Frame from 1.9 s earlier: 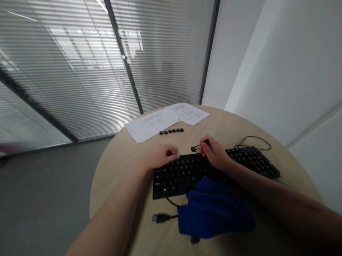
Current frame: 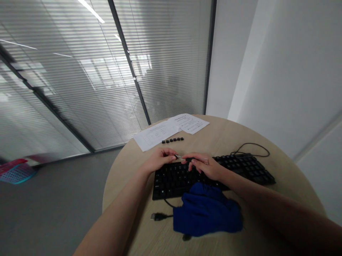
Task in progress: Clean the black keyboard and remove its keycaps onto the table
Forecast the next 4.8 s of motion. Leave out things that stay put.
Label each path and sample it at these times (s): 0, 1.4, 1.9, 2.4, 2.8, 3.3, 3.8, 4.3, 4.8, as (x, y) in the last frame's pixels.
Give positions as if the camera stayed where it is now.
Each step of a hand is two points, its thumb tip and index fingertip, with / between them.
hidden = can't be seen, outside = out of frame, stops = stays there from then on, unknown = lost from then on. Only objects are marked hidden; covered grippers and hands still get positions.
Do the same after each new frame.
wire keycap puller: (191, 160) (197, 163) (205, 148) (206, 143) (207, 139) (207, 135) (200, 149) stops
black keycap: (176, 156) (185, 160) (194, 147) (186, 138) stops
left hand: (176, 159)/(177, 158) (184, 163)/(186, 151) (181, 160)/(182, 158) (178, 159)/(175, 163) (177, 159)/(174, 163) (178, 159)/(175, 162) (177, 159)/(173, 164) stops
right hand: (190, 161)/(182, 159) (192, 164)/(186, 158) (194, 151)/(193, 148) (187, 139)/(187, 138) (187, 139)/(186, 139) (207, 123)/(200, 132) (202, 148)/(201, 146) (202, 145)/(203, 149) (198, 144)/(200, 150)

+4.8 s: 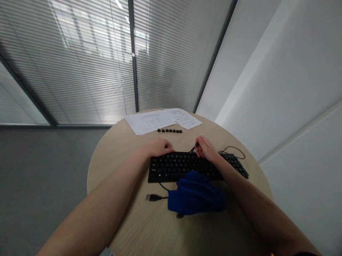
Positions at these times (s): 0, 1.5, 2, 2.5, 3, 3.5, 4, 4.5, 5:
wire keycap puller: (197, 145) (194, 149) (197, 146) (197, 147) (201, 144) (198, 150) (193, 153) (192, 153) (199, 154)
black keycap: hidden hidden hidden (190, 152) (191, 148) (184, 148) (180, 148) (178, 146) (178, 141)
left hand: (173, 150)/(166, 154) (174, 152)/(167, 154) (173, 151)/(167, 154) (173, 152)/(167, 154) (173, 151)/(168, 153) (184, 152)/(186, 149) (181, 152)/(181, 152) (179, 149)/(177, 148) (180, 145)/(181, 139)
right hand: (197, 138)/(196, 144) (190, 152)/(189, 153) (192, 149)/(192, 150) (193, 149)/(192, 150) (196, 145)/(196, 146) (199, 149)/(192, 152) (196, 151)/(185, 151) (195, 152)/(183, 151) (196, 151)/(188, 145)

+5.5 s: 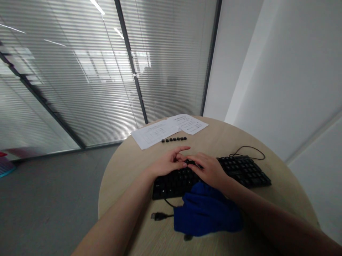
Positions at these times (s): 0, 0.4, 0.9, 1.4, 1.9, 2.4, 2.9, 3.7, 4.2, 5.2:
wire keycap puller: (198, 166) (200, 163) hidden hidden hidden hidden (218, 154) (212, 154) (211, 150) (205, 151)
black keycap: (187, 161) (190, 160) (202, 156) (196, 146) (189, 138) stops
left hand: (188, 167)/(191, 149) (182, 163)/(183, 158) (182, 168)/(179, 168) (182, 167)/(179, 167) (182, 166)/(179, 166) (182, 165)/(180, 166) (181, 160)/(177, 165) (175, 156)/(170, 163) (175, 156)/(169, 163) (180, 164)/(175, 166)
right hand: (190, 166)/(186, 161) (192, 163)/(190, 161) (202, 157)/(202, 157) (197, 147)/(197, 147) (189, 140)/(189, 139) (189, 135)/(188, 134) (219, 142)/(211, 152) (209, 150)/(206, 150) (208, 151)/(206, 150) (202, 150)/(202, 153)

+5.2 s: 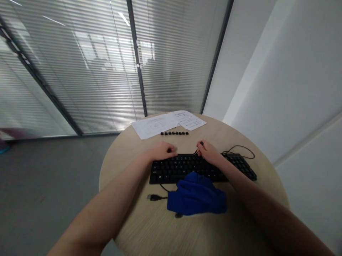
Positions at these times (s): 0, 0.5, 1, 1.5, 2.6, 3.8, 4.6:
wire keycap puller: (200, 146) (200, 147) (203, 146) (204, 145) (202, 147) (205, 149) (198, 158)
black keycap: hidden hidden hidden (195, 153) (195, 153) (192, 150) (184, 154)
left hand: (176, 155)/(171, 156) (176, 155)/(171, 156) (176, 155)/(172, 156) (177, 155)/(172, 157) (176, 154)/(171, 156) (178, 151)/(178, 148) (183, 156)/(185, 155)
right hand: (198, 144)/(197, 147) (197, 147)/(196, 149) (200, 146)/(199, 148) (200, 144)/(200, 146) (200, 147)/(198, 149) (201, 149)/(199, 149) (199, 159)/(193, 158)

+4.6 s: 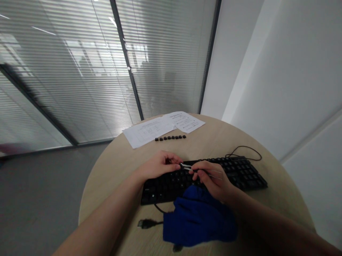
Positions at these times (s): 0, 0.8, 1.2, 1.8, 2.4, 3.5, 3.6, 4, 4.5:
wire keycap puller: (197, 170) (206, 169) (200, 172) (199, 170) hidden hidden hidden (212, 129) (208, 148)
black keycap: (181, 166) (175, 153) (183, 163) (187, 167) (194, 140) (188, 136) stops
left hand: (180, 168)/(182, 166) (174, 156)/(176, 152) (182, 165)/(184, 158) (184, 169)/(188, 155) (173, 161)/(173, 163) (170, 160)/(170, 162) (169, 160)/(169, 161) (168, 156)/(164, 163) (168, 155)/(163, 163)
right hand: (198, 172)/(191, 171) (203, 166)/(195, 166) (193, 170)/(187, 164) (191, 170)/(188, 167) (194, 141)/(195, 140) (189, 138)/(189, 136) (189, 137)/(189, 135) (213, 119)/(204, 129) (205, 147)/(204, 147)

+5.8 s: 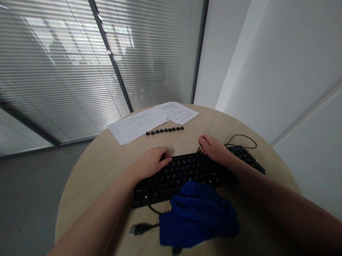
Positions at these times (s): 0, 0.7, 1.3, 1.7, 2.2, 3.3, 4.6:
wire keycap puller: (203, 143) (206, 145) (207, 142) (200, 156) (196, 160) (197, 159) (203, 141)
black keycap: (198, 154) (198, 154) (195, 148) (179, 157) (175, 158) (169, 150) (191, 142)
left hand: (171, 160)/(168, 160) (171, 160)/(168, 159) (170, 159)/(169, 158) (178, 161)/(181, 154) (175, 161)/(177, 159) (169, 154)/(171, 150) (172, 158)/(176, 155)
right hand: (199, 140)/(201, 147) (202, 145)/(201, 149) (205, 140)/(204, 145) (199, 156)/(194, 160) (195, 163)/(188, 169) (197, 161)/(186, 156) (193, 145)/(193, 141)

